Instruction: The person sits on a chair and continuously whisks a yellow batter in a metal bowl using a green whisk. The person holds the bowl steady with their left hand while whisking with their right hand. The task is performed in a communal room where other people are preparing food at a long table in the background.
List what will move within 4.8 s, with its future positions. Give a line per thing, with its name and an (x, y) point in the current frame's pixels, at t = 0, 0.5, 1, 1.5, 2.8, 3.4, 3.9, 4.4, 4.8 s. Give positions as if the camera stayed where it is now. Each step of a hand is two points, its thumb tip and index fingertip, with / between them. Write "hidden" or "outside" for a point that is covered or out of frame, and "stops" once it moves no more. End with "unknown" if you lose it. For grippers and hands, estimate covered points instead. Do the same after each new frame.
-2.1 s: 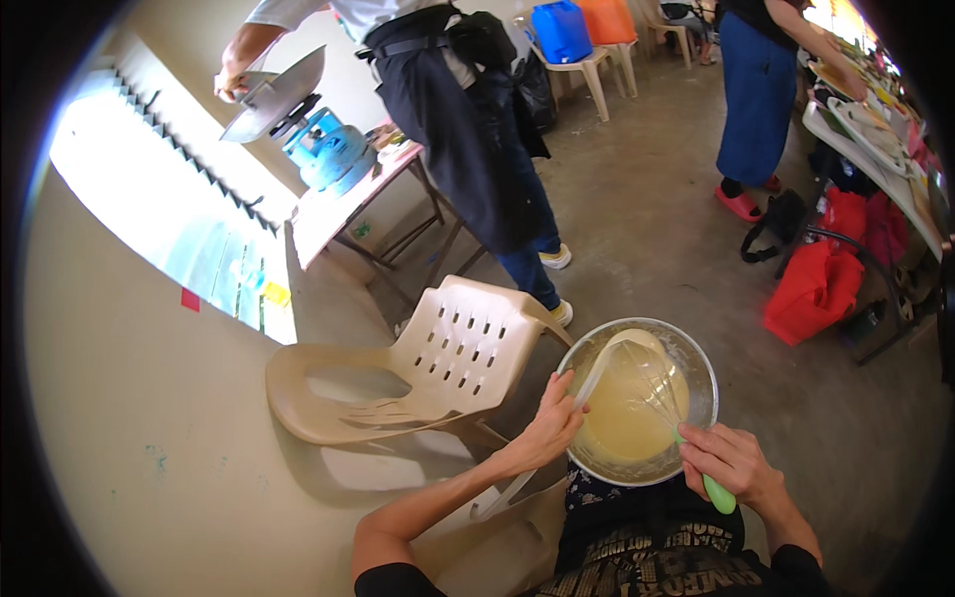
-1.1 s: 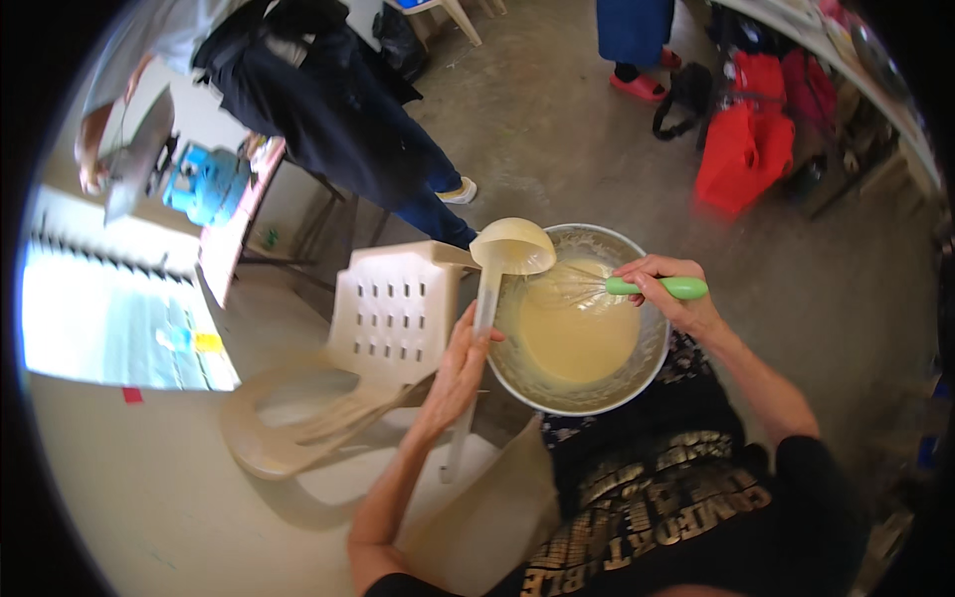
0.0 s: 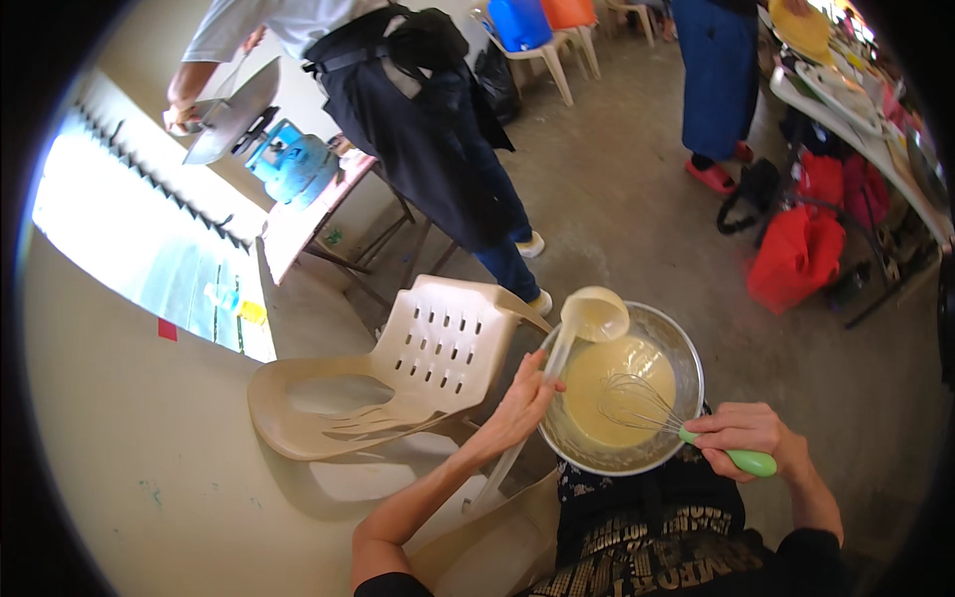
wire whisk with green handle: (685, 433) (682, 423) (657, 400) (670, 400) (647, 433) (647, 441) (660, 408) (632, 436) (682, 424)
right hand: (710, 448)/(702, 445) (706, 446)/(705, 438) (678, 421)/(675, 412) (689, 424)/(686, 416) (670, 431)/(664, 430) (670, 443)/(666, 441) (676, 431)/(674, 424) (651, 452)/(647, 446) (695, 443)/(694, 436)

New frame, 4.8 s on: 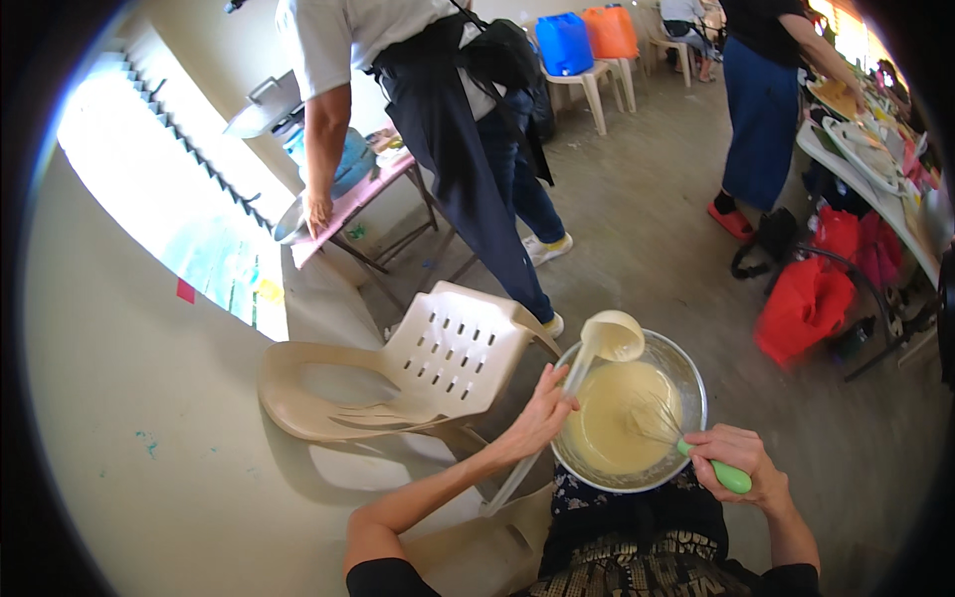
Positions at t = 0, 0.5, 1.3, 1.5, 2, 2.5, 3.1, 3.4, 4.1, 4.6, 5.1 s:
wire whisk with green handle: (683, 445) (682, 456) (677, 443) (676, 438) (672, 430) (662, 428) (644, 404) (651, 393) (716, 392) (682, 422) (684, 412)
translucent plastic ladle: (570, 388) (571, 388) (575, 387) (576, 393) (566, 393) (569, 404) (569, 409) (571, 400) (555, 409) (555, 406) (552, 401)
left hand: (566, 400)/(574, 404) (570, 403)/(575, 406) (575, 395)/(576, 399) (575, 398)/(573, 401) (565, 403)/(572, 410) (566, 413)/(563, 416) (570, 414)/(566, 416) (570, 408)/(566, 410) (553, 419)/(559, 426) (550, 417)/(554, 426) (548, 413)/(551, 424)
right hand: (694, 464)/(693, 457) (700, 475)/(698, 470) (701, 455)/(696, 452) (698, 449)/(695, 448) (689, 447)/(685, 439) (682, 443)/(677, 434) (666, 425)/(658, 417) (670, 412)/(665, 406) (745, 411)/(739, 408) (693, 457)/(700, 448) (691, 453)/(698, 444)

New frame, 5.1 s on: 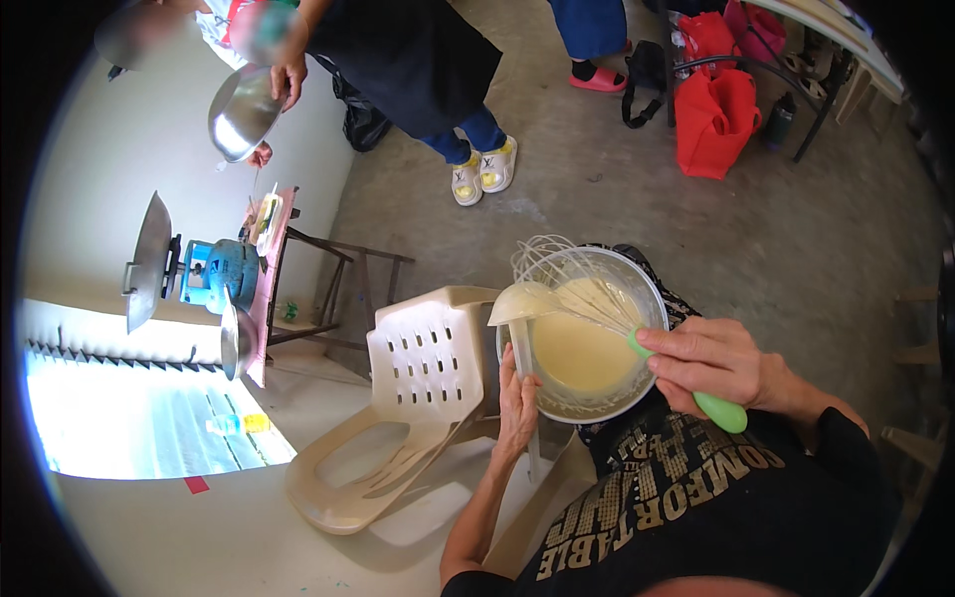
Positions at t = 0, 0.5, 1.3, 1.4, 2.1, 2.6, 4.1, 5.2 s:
wire whisk with green handle: (630, 336) (646, 342) (618, 331) (633, 325) (602, 313) (641, 320) (613, 339) (647, 335)
left hand: (527, 377)/(537, 383) (528, 381)/(530, 359) (534, 388)/(543, 378) (533, 389)/(543, 387) (536, 387)/(543, 384) (528, 382)/(538, 382) (534, 370)/(541, 380) (536, 372)/(547, 370)
right hand: (661, 369)/(661, 362) (665, 366)/(663, 361) (656, 347)/(651, 344) (668, 343)/(663, 340) (644, 327)/(637, 325) (665, 339)/(663, 335) (645, 363)/(634, 357) (667, 328)/(661, 323)

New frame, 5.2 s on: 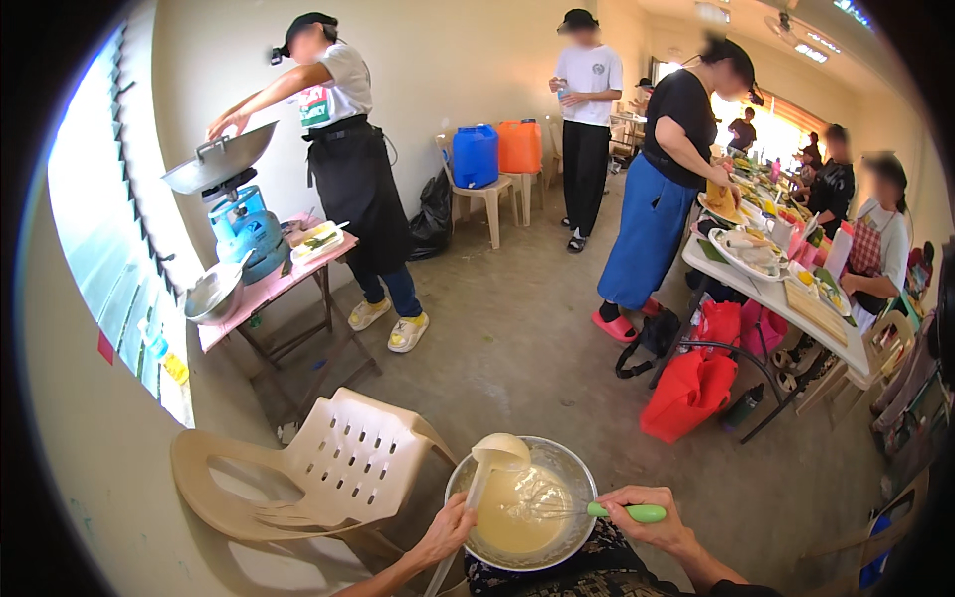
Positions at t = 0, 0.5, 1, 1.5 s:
wire whisk with green handle: (591, 509) (555, 503) (539, 531) (578, 497)
right hand: (609, 508)/(605, 504) (569, 520)/(569, 514) (558, 541)/(554, 538) (605, 490)/(597, 494)

